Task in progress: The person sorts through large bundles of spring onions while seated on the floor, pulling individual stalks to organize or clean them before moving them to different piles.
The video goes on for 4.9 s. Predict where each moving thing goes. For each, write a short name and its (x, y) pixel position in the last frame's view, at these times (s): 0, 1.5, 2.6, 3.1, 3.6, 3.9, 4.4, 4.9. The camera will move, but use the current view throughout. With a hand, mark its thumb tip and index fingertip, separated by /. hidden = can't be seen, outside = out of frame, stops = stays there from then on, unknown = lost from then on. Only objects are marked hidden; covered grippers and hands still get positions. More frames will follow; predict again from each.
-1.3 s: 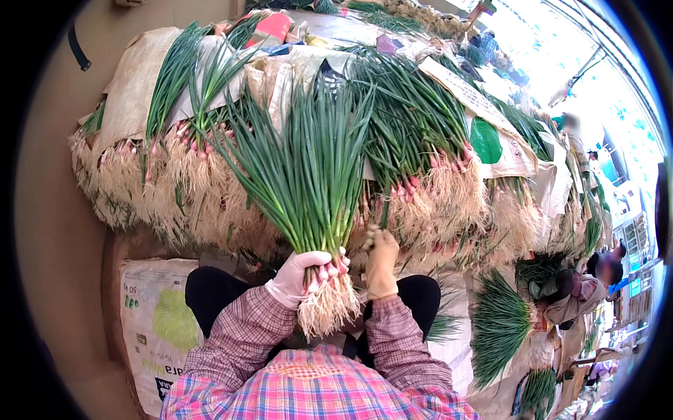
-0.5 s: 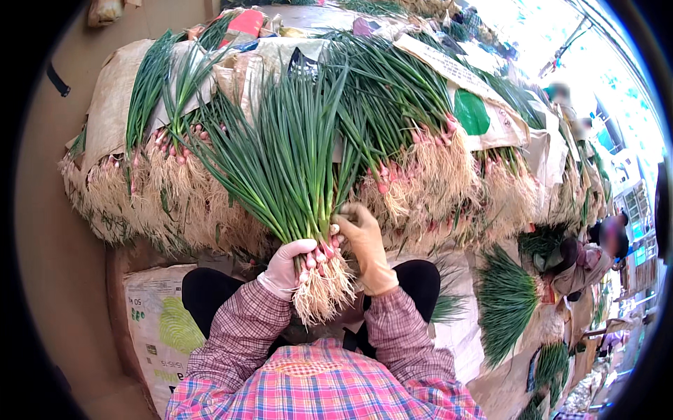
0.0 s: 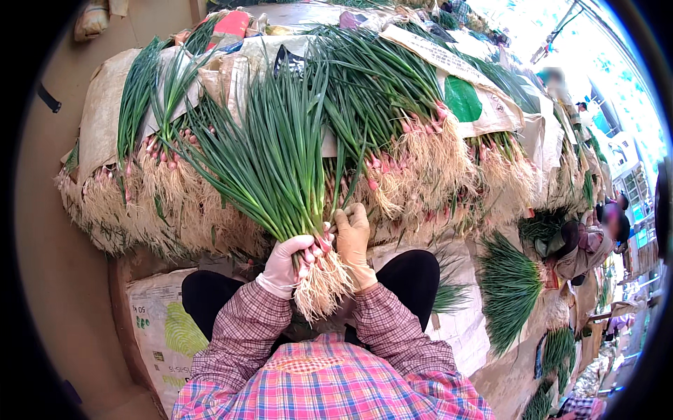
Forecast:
large bunch of spring onions: (286, 191) (283, 194) (286, 196) (274, 197) (277, 190) (256, 190) (281, 187) (284, 190)
thin spring onion stalk: hidden hidden hidden hidden (363, 140) (458, 219) hidden hidden
spring onion stalk: hidden hidden hidden hidden hidden hidden (375, 131) (330, 164)
left hand: (308, 236)/(325, 227) (262, 238)/(309, 221) (276, 240)/(307, 233) (262, 256)/(295, 229) (283, 244)/(313, 214) (266, 259)/(293, 213) (295, 248)/(319, 217) (294, 245)/(319, 221)
right hand: (338, 209)/(342, 213) (313, 219)/(311, 212) (314, 204)/(310, 199) (319, 281)/(320, 278) (369, 152)/(372, 160) (457, 252)/(453, 255) (385, 172)/(397, 174) (329, 195)/(325, 180)

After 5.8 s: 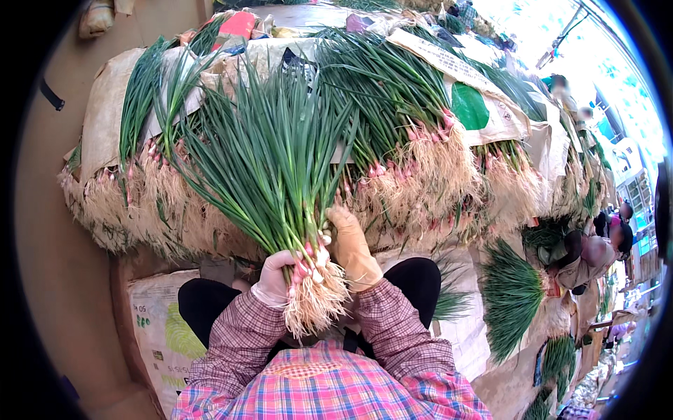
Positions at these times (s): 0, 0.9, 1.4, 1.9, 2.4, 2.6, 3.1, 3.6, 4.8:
large bunch of spring onions: (287, 197) (290, 198) (288, 199) (288, 194) (294, 197) (286, 197) (273, 205) (277, 198) (260, 196)
left hand: (300, 254)/(319, 239) (305, 252)/(317, 247) (303, 256)/(323, 246) (300, 257)/(313, 252) (299, 253)/(320, 242) (298, 255)/(317, 242) (283, 259)/(307, 229) (290, 250)/(316, 231) (276, 247)/(300, 222)
right hand: (328, 208)/(328, 212) (341, 242)/(340, 243) (330, 212)/(325, 207) (323, 212)/(327, 210) (340, 217)/(339, 217) (352, 199)/(349, 201) (324, 221)/(322, 231) (327, 218)/(333, 226) (377, 154)/(379, 158)

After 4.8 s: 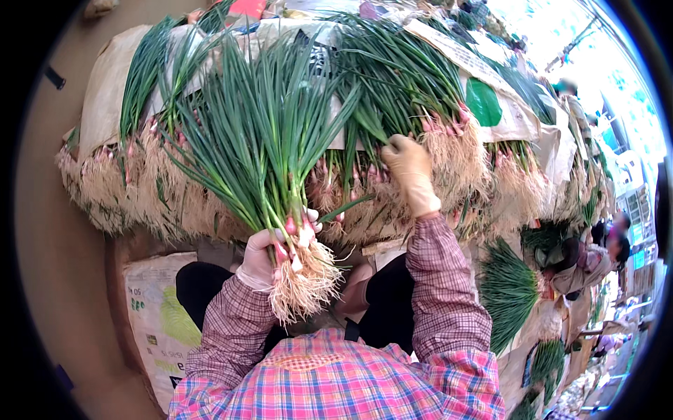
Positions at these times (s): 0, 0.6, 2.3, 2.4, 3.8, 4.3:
large bunch of spring onions: (268, 178) (276, 179) (286, 185) (286, 184) (278, 180) (272, 178)
spring onion stalk: (370, 124) (415, 144) (327, 172) (327, 171) hidden hidden
thin spring onion stalk: hidden hidden hidden hidden (377, 158) (442, 259)
left hand: (282, 232)/(307, 207) (281, 230)/(305, 210) (299, 239)/(320, 224) (298, 238)/(320, 225) (284, 231)/(314, 210) (285, 226)/(312, 212)
right hand: (389, 143)/(390, 147) (439, 181)/(440, 172) (325, 201)/(324, 202) (327, 200)/(327, 202) (393, 199)/(388, 191) (436, 253)/(437, 249)

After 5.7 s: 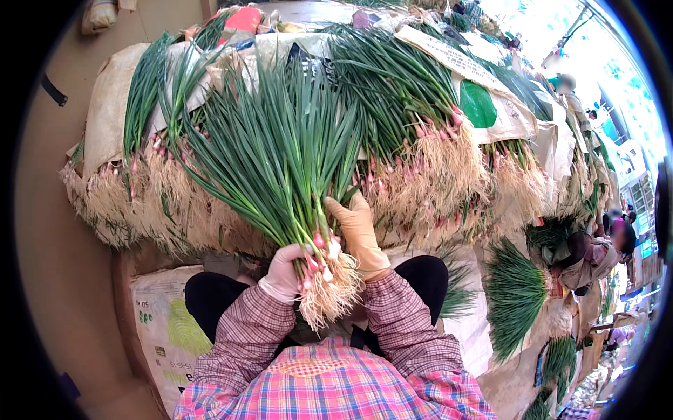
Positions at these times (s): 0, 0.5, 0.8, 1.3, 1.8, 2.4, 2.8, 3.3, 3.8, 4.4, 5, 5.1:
large bunch of spring onions: (291, 189) (295, 188) (293, 194) (294, 198) (290, 194) (295, 190) (294, 192) (294, 193) (294, 197) (287, 195) (299, 195) (278, 195)
spring onion stalk: (345, 168) (349, 175) (358, 176) (349, 187) hidden hidden hidden hidden hidden hidden hidden hidden
spring onion stalk: hidden hidden hidden hidden (373, 145) (348, 170) (348, 172) (357, 164) (352, 180) (347, 186) hidden hidden
left hand: (309, 246)/(327, 233) (315, 249)/(330, 236) (315, 246)/(327, 235) (311, 250)/(331, 231) (302, 252)/(331, 226) (305, 246)/(327, 227) (305, 247)/(331, 224) (309, 249)/(333, 231) (312, 251)/(337, 232) (308, 249)/(328, 230) (314, 259)/(336, 238) (297, 256)/(321, 225)
right hand: (334, 195)/(335, 188) (344, 204)/(343, 202) (350, 214)/(346, 207) (360, 214)/(358, 203) (385, 189)/(392, 190) (347, 207)/(341, 198) (345, 194)/(336, 189) (346, 196)/(348, 201) (341, 253)/(343, 249) (342, 218)/(339, 221) (356, 209)/(353, 207) (340, 221)/(340, 223)

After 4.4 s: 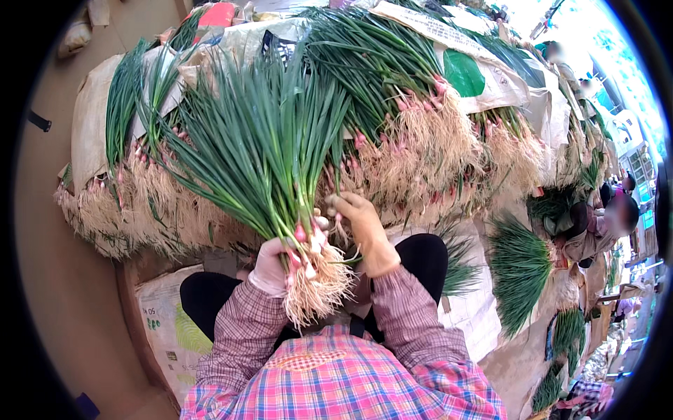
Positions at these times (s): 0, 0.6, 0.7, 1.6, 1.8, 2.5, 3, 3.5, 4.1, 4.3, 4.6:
large bunch of spring onions: (273, 184) (284, 183) (262, 185) (258, 185) (257, 174) (274, 171) (265, 174) (273, 175) (277, 179) (277, 186) (271, 193)
spring onion stalk: hidden hidden hidden hidden (356, 106) (326, 143) hidden hidden hidden hidden hidden
spring onion stalk: hidden hidden hidden hidden hidden hidden (348, 120) (328, 153) hidden hidden hidden
left hand: (298, 237)/(319, 216) (304, 247)/(327, 223) (285, 246)/(309, 211) (275, 237)/(307, 210) (284, 233)/(310, 202) (299, 234)/(322, 214) (288, 231)/(313, 209) (271, 237)/(300, 212) (280, 241)/(303, 216) (272, 233)/(310, 208) (276, 245)/(304, 218)
right hand: (334, 202)/(332, 205) (348, 191)/(345, 189) (332, 204)/(333, 207) (330, 191)/(331, 194) (359, 131)/(366, 136) (340, 178)/(338, 179) (362, 154)/(369, 158) (327, 195)/(320, 176) (340, 210)/(335, 206) (338, 217)/(332, 207) (331, 158)/(335, 138)

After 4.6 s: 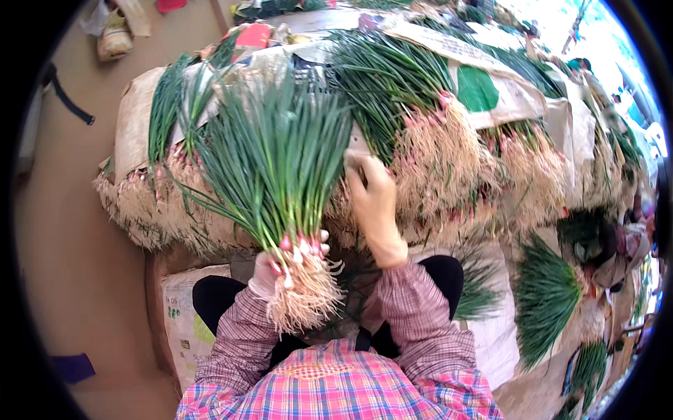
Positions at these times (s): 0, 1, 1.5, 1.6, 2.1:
large bunch of spring onions: (284, 199) (264, 157) (238, 261) (194, 285) (172, 353)
left hand: (284, 245)/(314, 225) (248, 163)/(304, 146) (278, 296)/(322, 277) (262, 314)/(295, 307) (218, 361)/(218, 347)
right hand: (341, 172)/(346, 154) (355, 287)/(342, 287) (267, 252)/(265, 208) (217, 310)/(213, 237) (205, 365)/(178, 332)

